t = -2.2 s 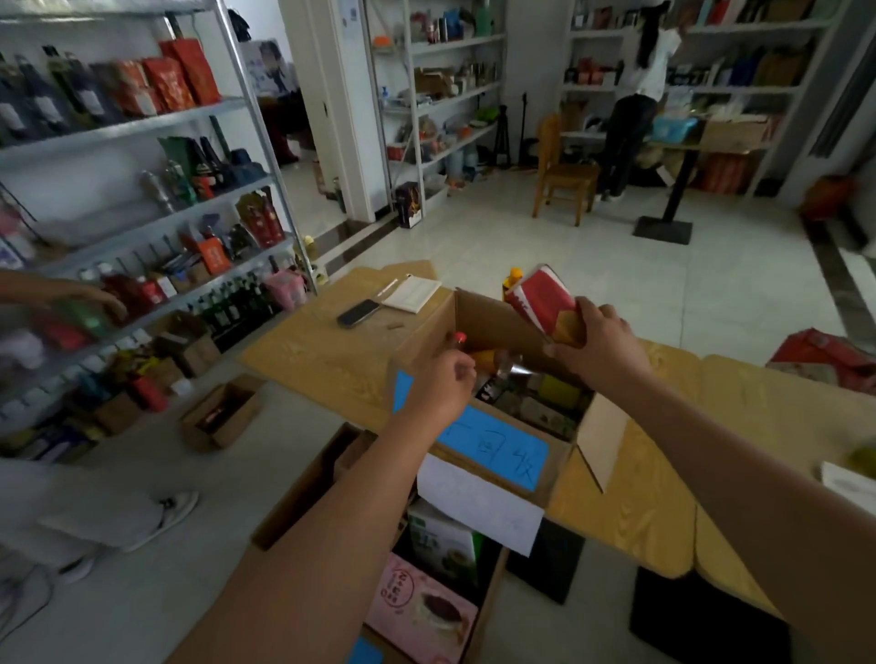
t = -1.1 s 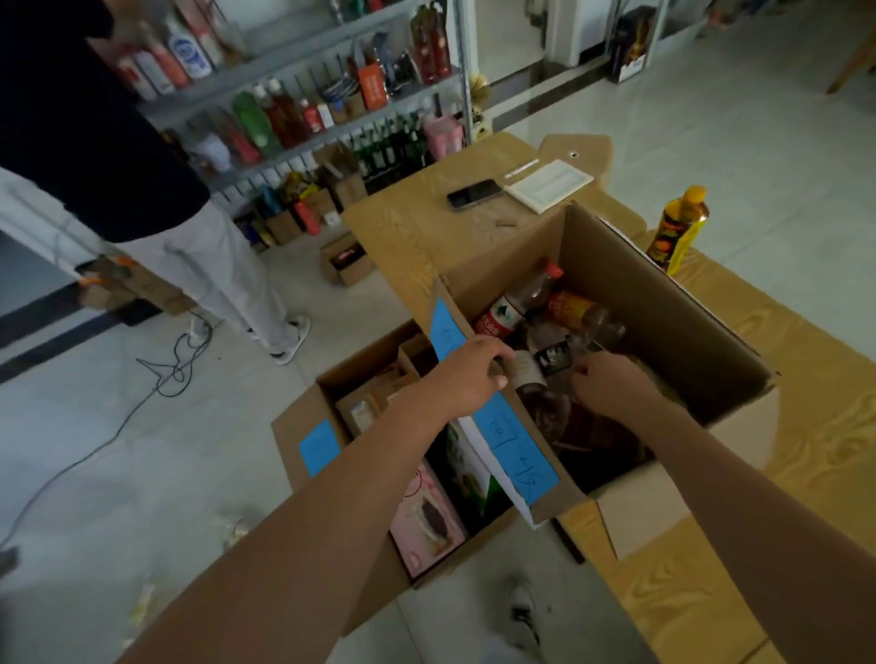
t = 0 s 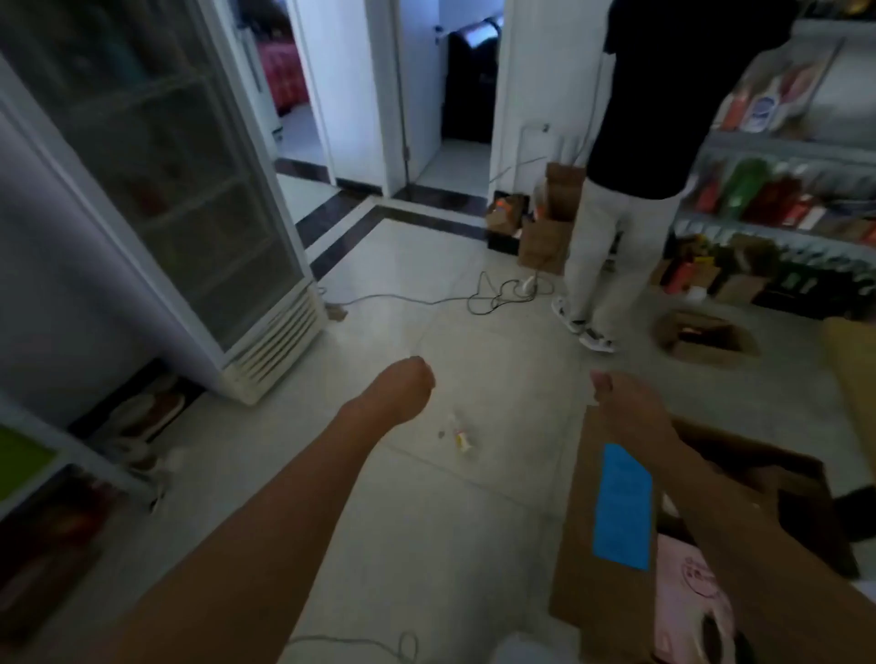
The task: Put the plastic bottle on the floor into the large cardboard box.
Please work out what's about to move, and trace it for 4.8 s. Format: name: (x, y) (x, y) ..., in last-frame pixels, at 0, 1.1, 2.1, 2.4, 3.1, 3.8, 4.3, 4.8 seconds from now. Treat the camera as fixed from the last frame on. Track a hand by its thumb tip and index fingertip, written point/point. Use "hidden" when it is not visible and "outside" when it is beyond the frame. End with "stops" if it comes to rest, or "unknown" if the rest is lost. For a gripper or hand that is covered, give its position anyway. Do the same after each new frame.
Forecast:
clear bottle with red-striped yellow and white label: (460, 435) (460, 435) (458, 433) (467, 422) (556, 271) outside outside outside
left hand: (420, 378)/(424, 385) (380, 384)/(381, 392) (431, 448)/(433, 451) (438, 424)/(439, 427) (515, 289)/(516, 293) (738, 373)/(754, 375) outside outside
right hand: (594, 373)/(595, 396) (463, 384)/(466, 389) (455, 444)/(469, 433) (459, 430)/(474, 424) (537, 290)/(567, 276) (831, 409)/outside outside outside

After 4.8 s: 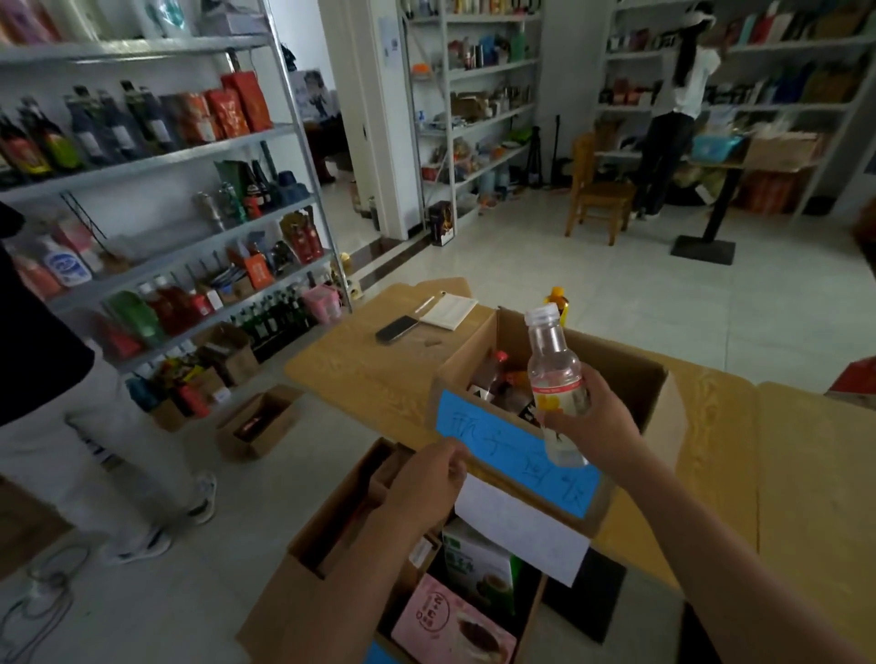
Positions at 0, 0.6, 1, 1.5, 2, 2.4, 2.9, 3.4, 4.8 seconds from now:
clear bottle with red-striped yellow and white label: (557, 387) (512, 371) (497, 384) (498, 376) stops
left hand: (461, 462)/(468, 452) (481, 423)/(469, 400) (490, 414)/(469, 398) (426, 469)/(421, 463) outside unknown
right hand: (534, 415)/(560, 367) (504, 373)/(513, 380) (502, 403)/(497, 400) (454, 404)/(453, 392) outside unknown

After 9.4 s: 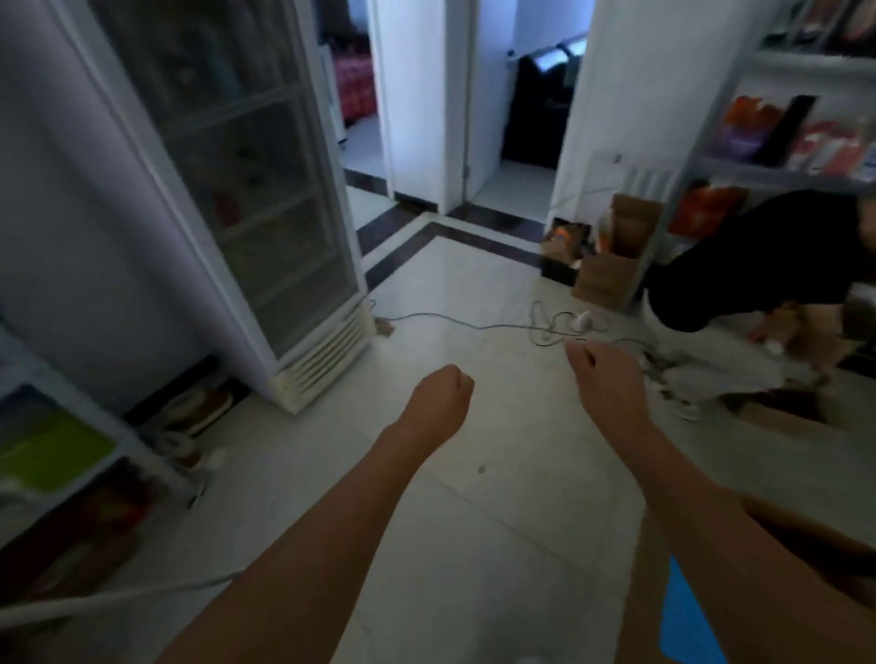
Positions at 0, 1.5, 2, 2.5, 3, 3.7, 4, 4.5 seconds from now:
clear bottle with white lemon label: (419, 436) (419, 436) (419, 434) (421, 443) (465, 324) (771, 314) outside outside
left hand: (457, 383)/(459, 398) (362, 429)/(365, 429) (396, 454)/(399, 453) (400, 456)/(404, 456) (427, 331)/(429, 342) (677, 347)/(660, 364) (867, 422)/(825, 432) outside
right hand: (573, 341)/(584, 375) (408, 413)/(411, 406) (431, 436)/(430, 426) (428, 450)/(429, 441) (460, 338)/(474, 327) (739, 333)/(770, 335) outside outside

